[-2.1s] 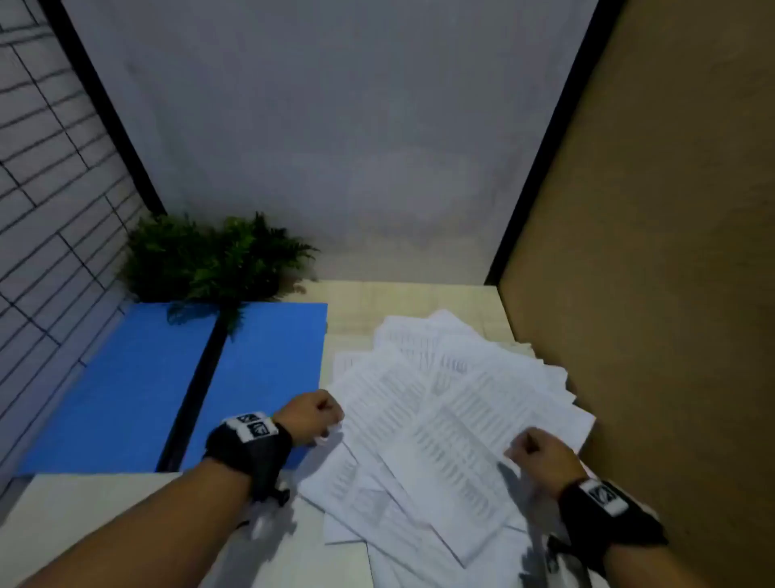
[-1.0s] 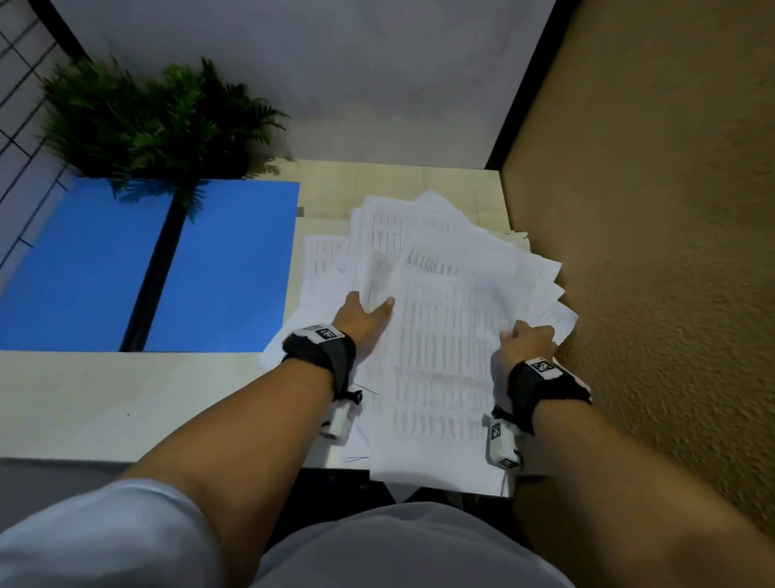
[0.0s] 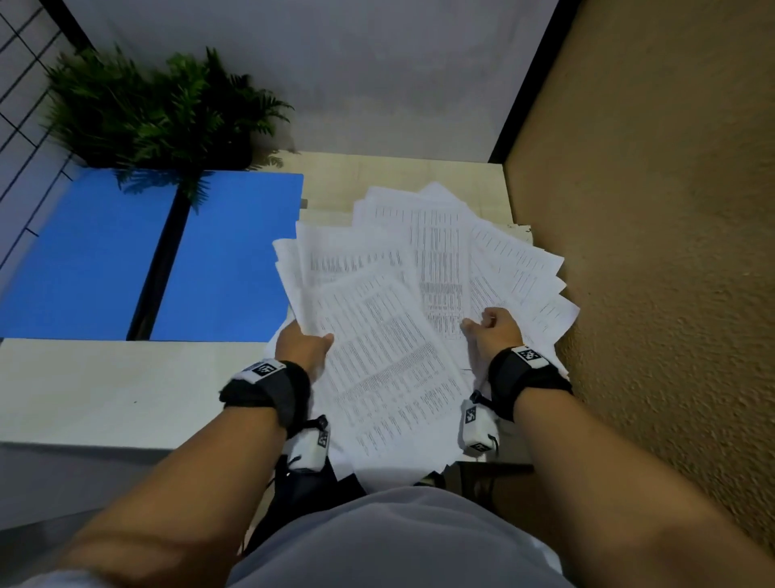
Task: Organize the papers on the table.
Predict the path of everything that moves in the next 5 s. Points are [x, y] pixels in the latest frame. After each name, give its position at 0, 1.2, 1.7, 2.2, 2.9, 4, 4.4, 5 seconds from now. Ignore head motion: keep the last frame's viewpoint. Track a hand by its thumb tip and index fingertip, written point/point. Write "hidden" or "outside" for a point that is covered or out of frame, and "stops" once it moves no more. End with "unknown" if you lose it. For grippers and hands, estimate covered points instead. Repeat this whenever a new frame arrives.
stack of white printed papers: [378, 358] [384, 346] [391, 357] [393, 347] [384, 360] [382, 353] [391, 339] [423, 338]
left hand: [333, 333]/[316, 322] [339, 317]/[285, 286] [333, 333]/[318, 322] [345, 314]/[341, 299] [341, 321]/[329, 310] [336, 334]/[326, 318] [345, 332]/[337, 318] [365, 339]/[352, 325]
right hand: [462, 319]/[478, 312] [485, 322]/[491, 332] [495, 319]/[517, 307] [485, 327]/[503, 325] [584, 247]/[580, 249] [492, 324]/[519, 322] [501, 334]/[509, 331] [460, 335]/[476, 331]

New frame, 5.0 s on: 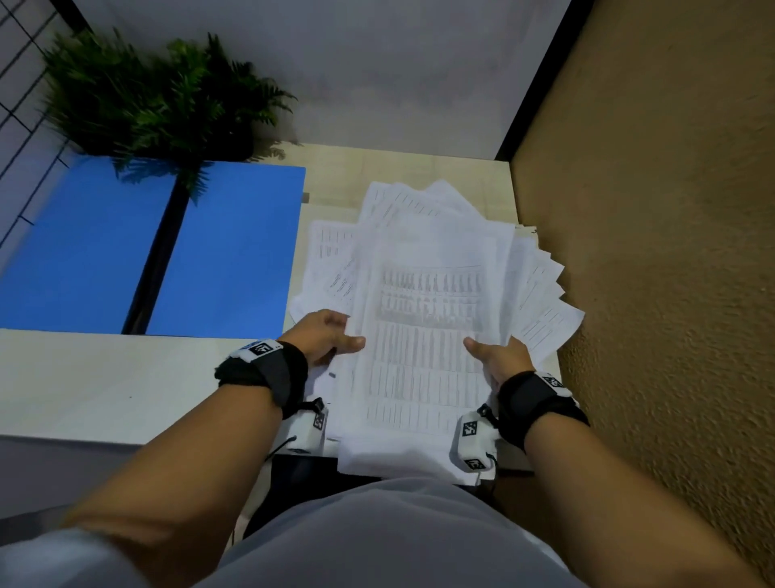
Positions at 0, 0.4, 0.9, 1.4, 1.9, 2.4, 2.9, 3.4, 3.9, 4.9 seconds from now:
stack of white printed papers: [424, 339] [427, 337] [419, 360] [465, 346] [460, 297] [438, 338] [422, 341] [365, 330] [379, 353] [383, 349]
left hand: [365, 339]/[352, 324] [355, 331]/[350, 331] [378, 353]/[357, 334] [345, 279]/[321, 259] [348, 323]/[358, 324] [342, 330]/[323, 323] [352, 275]/[344, 301] [322, 317]/[315, 310] [345, 328]/[332, 324] [352, 334]/[320, 318]
right hand: [462, 338]/[478, 333] [473, 338]/[477, 345] [444, 358]/[448, 347] [484, 351]/[500, 354] [476, 310]/[486, 327] [472, 336]/[483, 315] [457, 335]/[466, 320] [494, 315]/[528, 326] [527, 314]/[523, 315] [441, 344]/[444, 333]

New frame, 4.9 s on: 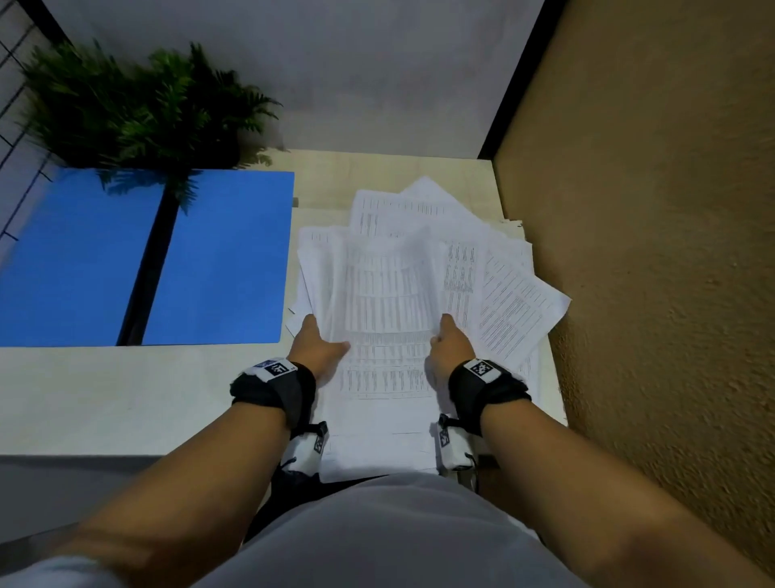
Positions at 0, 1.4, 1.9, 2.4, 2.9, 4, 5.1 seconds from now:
stack of white printed papers: [381, 346] [368, 348] [375, 364] [381, 355] [392, 356] [380, 353] [385, 353]
left hand: [351, 333]/[317, 319] [331, 316]/[319, 313] [328, 347]/[323, 328] [331, 350]/[322, 332] [328, 311]/[307, 325] [331, 347]/[321, 324] [334, 339]/[325, 322]
right hand: [438, 337]/[440, 327] [539, 255]/[548, 240] [449, 298]/[458, 305] [559, 198]/[565, 190] [447, 335]/[461, 328] [469, 331]/[487, 303] [441, 345]/[452, 331]

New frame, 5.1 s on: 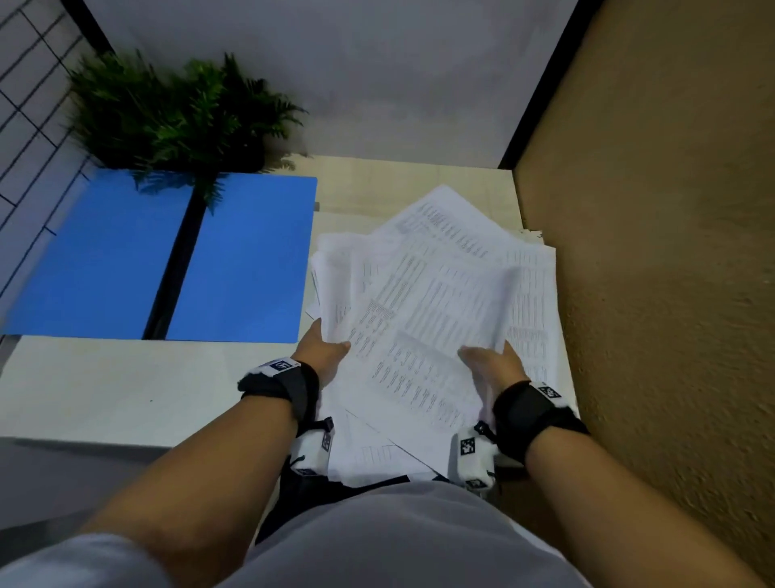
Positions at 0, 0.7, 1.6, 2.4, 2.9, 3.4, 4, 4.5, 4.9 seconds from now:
stack of white printed papers: [400, 358] [403, 355] [394, 357] [396, 363] [405, 355] [377, 351] [382, 346] [385, 350] [366, 365]
left hand: [351, 342]/[341, 325] [359, 313]/[338, 317] [354, 347]/[344, 328] [358, 352]/[345, 328] [363, 307]/[328, 323] [327, 346]/[309, 328] [331, 346]/[323, 329] [334, 345]/[330, 327] [342, 307]/[328, 315]
right hand: [457, 352]/[468, 339] [452, 317]/[472, 307] [538, 336]/[534, 330] [700, 241]/[713, 228] [470, 337]/[484, 326] [491, 303]/[510, 311] [468, 282]/[483, 290] [640, 202]/[644, 206] [524, 255]/[534, 251]

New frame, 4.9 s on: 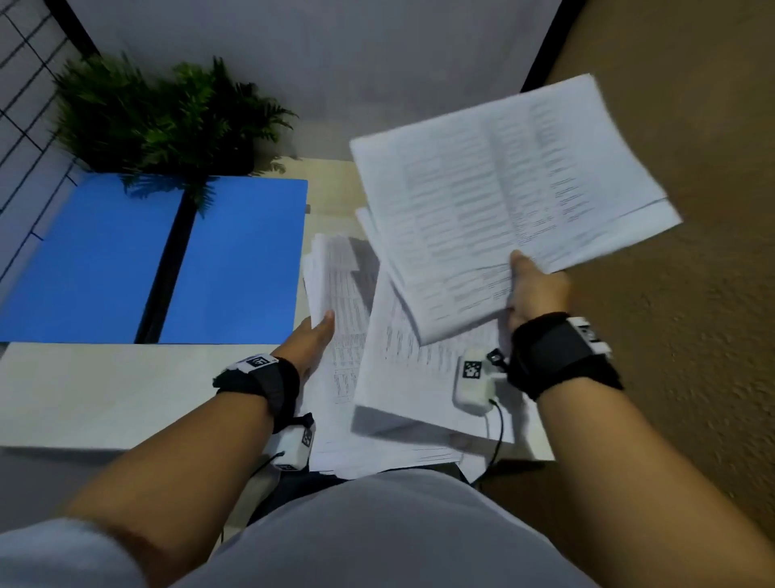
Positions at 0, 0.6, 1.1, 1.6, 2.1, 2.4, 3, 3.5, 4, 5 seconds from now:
stack of white printed papers: [361, 364] [385, 357] [404, 352] [397, 362] [385, 358] [385, 359] [386, 360] [374, 360] [378, 362] [383, 370]
left hand: [336, 307]/[322, 316] [335, 361]/[320, 335] [341, 351]/[325, 334] [334, 330]/[313, 331] [345, 320]/[328, 330] [346, 355]/[335, 326] [351, 354]/[339, 326] [350, 319]/[339, 318] [347, 362]/[333, 325] [347, 331]/[339, 324]
right hand: [512, 253]/[521, 249] [484, 313]/[489, 297] [498, 331]/[504, 324] [464, 341]/[483, 335] [452, 340]/[441, 330] [479, 317]/[502, 313] [532, 319]/[532, 311] [552, 276]/[557, 265] [446, 316]/[452, 311] [518, 280]/[528, 263]

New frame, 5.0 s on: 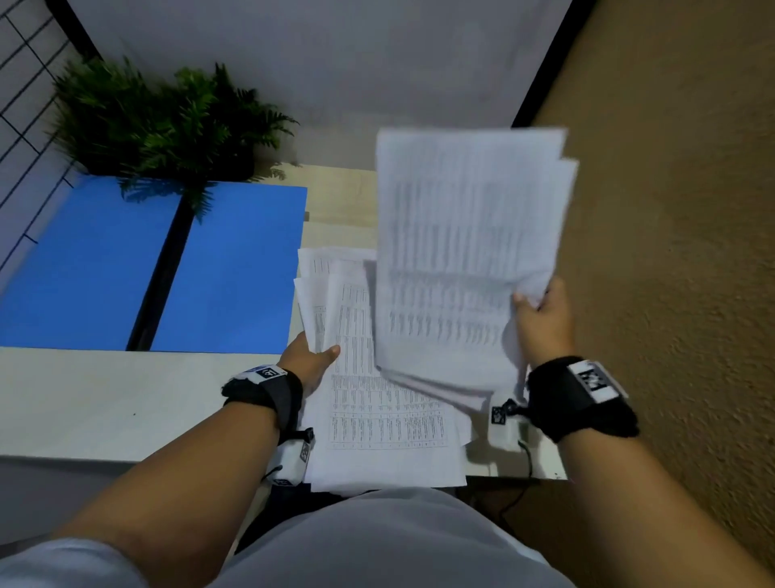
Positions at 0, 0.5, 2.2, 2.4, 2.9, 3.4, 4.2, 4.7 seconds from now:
stack of white printed papers: [378, 382] [385, 366] [381, 368] [382, 367] [389, 364] [382, 367] [427, 349] [392, 347]
left hand: [342, 342]/[334, 334] [355, 331]/[311, 330] [342, 372]/[331, 339] [348, 365]/[333, 338] [344, 306]/[323, 321] [358, 373]/[331, 340] [386, 334]/[375, 311] [361, 342]/[335, 324]
right hand: [516, 295]/[527, 278] [454, 349]/[448, 323] [534, 342]/[535, 333] [560, 305]/[562, 304] [451, 384]/[457, 372] [453, 376]/[449, 377] [466, 370]/[468, 337] [418, 347]/[434, 326]

